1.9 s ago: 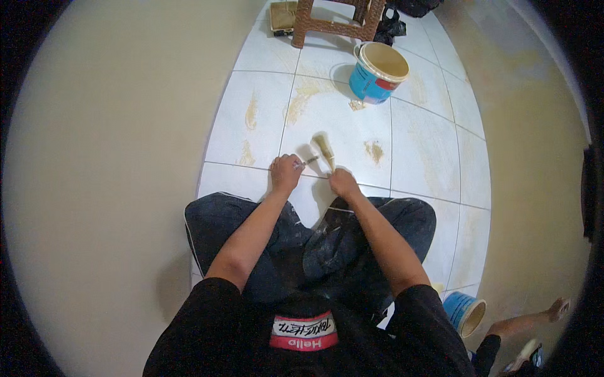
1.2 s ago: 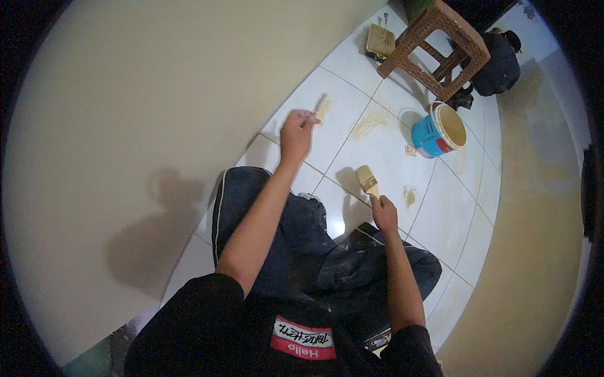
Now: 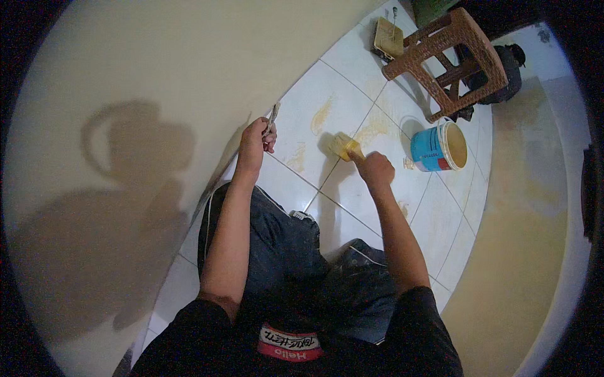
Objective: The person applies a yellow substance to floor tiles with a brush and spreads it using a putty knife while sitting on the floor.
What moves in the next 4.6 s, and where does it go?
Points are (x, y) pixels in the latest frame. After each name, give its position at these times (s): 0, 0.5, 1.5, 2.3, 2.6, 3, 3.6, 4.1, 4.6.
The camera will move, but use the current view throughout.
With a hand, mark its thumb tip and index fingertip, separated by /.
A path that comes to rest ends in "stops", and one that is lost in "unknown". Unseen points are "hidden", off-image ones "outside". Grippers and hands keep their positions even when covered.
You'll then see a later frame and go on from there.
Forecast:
wide paintbrush with wooden handle: (351, 150) (345, 153) (356, 189) (383, 206) (354, 166) (391, 203) (363, 197) (368, 209) (324, 216)
thin metal scraper blade: (273, 116) (283, 119) (266, 115) (268, 119) (268, 120) (274, 118) (274, 122) (301, 144) (332, 198)
left hand: (264, 123)/(273, 132) (275, 125)/(278, 136) (259, 120)/(264, 130) (262, 122)/(266, 132) (261, 123)/(263, 134) (265, 123)/(268, 135) (267, 128)/(268, 140) (290, 153)/(292, 151) (317, 203)/(322, 192)
right hand: (349, 153)/(371, 164) (345, 157)/(364, 166) (356, 190)/(375, 200) (384, 208)/(402, 213) (354, 170)/(373, 177) (391, 204)/(407, 212) (364, 202)/(383, 206) (373, 213)/(385, 224) (329, 224)/(342, 226)

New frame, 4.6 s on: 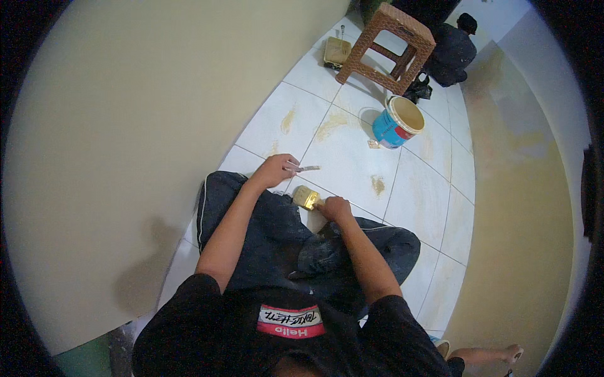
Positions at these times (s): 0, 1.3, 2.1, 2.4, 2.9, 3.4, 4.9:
left hand: (294, 175)/(296, 166) (306, 174)/(305, 174) (315, 183)/(314, 158) (312, 182)/(311, 156) (308, 178)/(309, 161) (307, 177)/(307, 161) (309, 171)/(306, 153)
right hand: (316, 205)/(330, 208) (314, 182)/(311, 185) (315, 174)/(312, 178) (311, 175)/(309, 177) (310, 174)/(308, 173) (309, 174)/(305, 172) (313, 172)/(311, 173)

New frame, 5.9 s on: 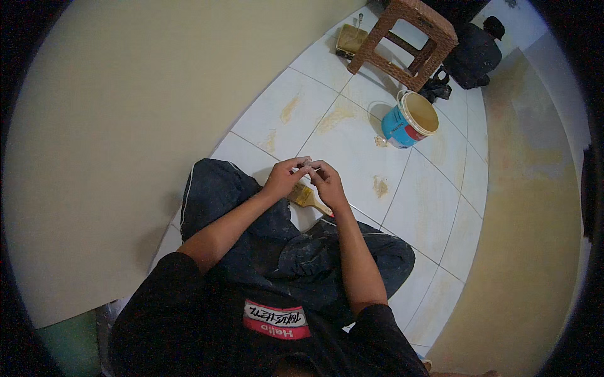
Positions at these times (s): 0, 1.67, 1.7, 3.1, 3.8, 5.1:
thin metal scraper blade: (309, 165) (305, 178) (302, 176) (279, 166) (281, 169) (282, 162)
left hand: (308, 169)/(310, 159) (266, 125)/(269, 124) (262, 121)/(267, 122) (248, 126)/(258, 128) (248, 125)/(257, 126) (240, 127)/(247, 128)
right hand: (309, 171)/(307, 168) (306, 176)/(307, 167) (304, 177)/(305, 166) (285, 174)/(282, 166) (286, 174)/(284, 170) (287, 167)/(286, 167)

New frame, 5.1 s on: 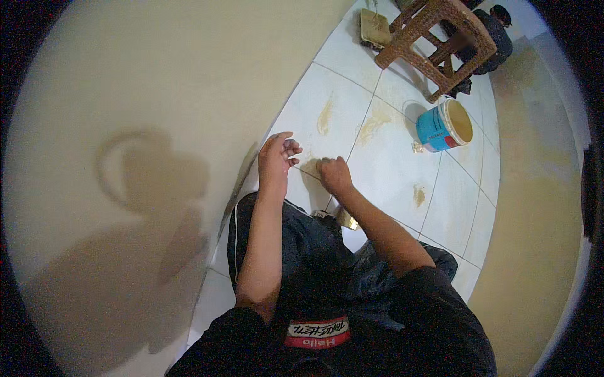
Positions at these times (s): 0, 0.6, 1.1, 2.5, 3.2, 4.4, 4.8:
thin metal scraper blade: (319, 166) (319, 164) (319, 163) (316, 169) (318, 177) (309, 138) (317, 172)
right hand: (324, 171)/(323, 171) (317, 144)/(318, 144) (324, 169)/(322, 166) (324, 174)/(322, 170) (324, 182)/(320, 178) (315, 139)/(315, 139) (323, 177)/(323, 176)

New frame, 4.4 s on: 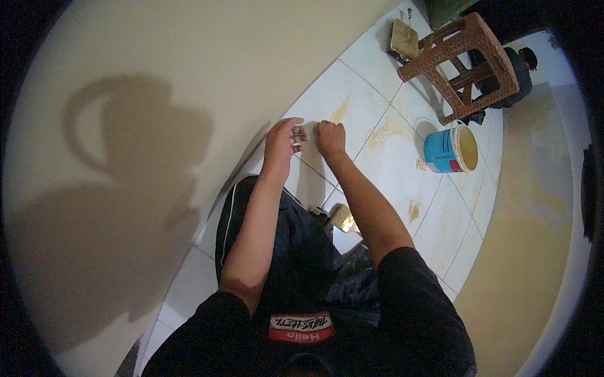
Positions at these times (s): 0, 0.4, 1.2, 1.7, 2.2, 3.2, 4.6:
thin metal scraper blade: (315, 130) (316, 165) (318, 159) (318, 152) (318, 160) (316, 163) hidden
right hand: (321, 132)/(321, 132) (322, 172)/(321, 171) (324, 166)/(323, 164) (323, 158)/(322, 156) (323, 168)/(323, 164) (321, 169)/(320, 165) (319, 146)/(319, 146)

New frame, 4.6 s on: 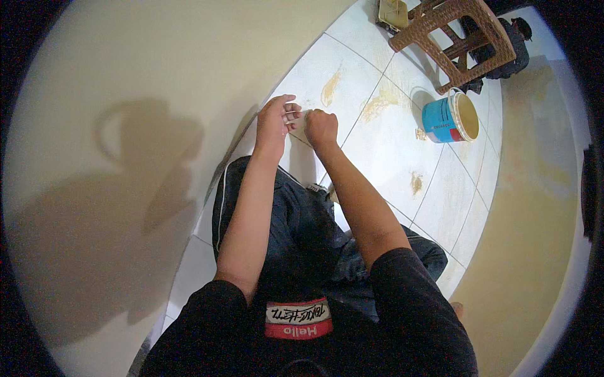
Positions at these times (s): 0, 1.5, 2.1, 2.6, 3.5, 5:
wide paintbrush with wooden handle: (332, 194) (332, 194) (332, 194) hidden hidden (351, 178)
thin metal scraper blade: hidden hidden (300, 129) (304, 142) (299, 125) (338, 137)
left hand: (286, 98)/(294, 98) (290, 96)/(297, 97) (286, 96)/(296, 95) (286, 95)/(295, 95) (293, 94)/(302, 95) (339, 142)/(333, 139)
right hand: (312, 123)/(313, 122) (309, 126)/(308, 122) (308, 133)/(306, 130) (309, 148)/(307, 143) (303, 131)/(304, 133) (355, 183)/(359, 174)

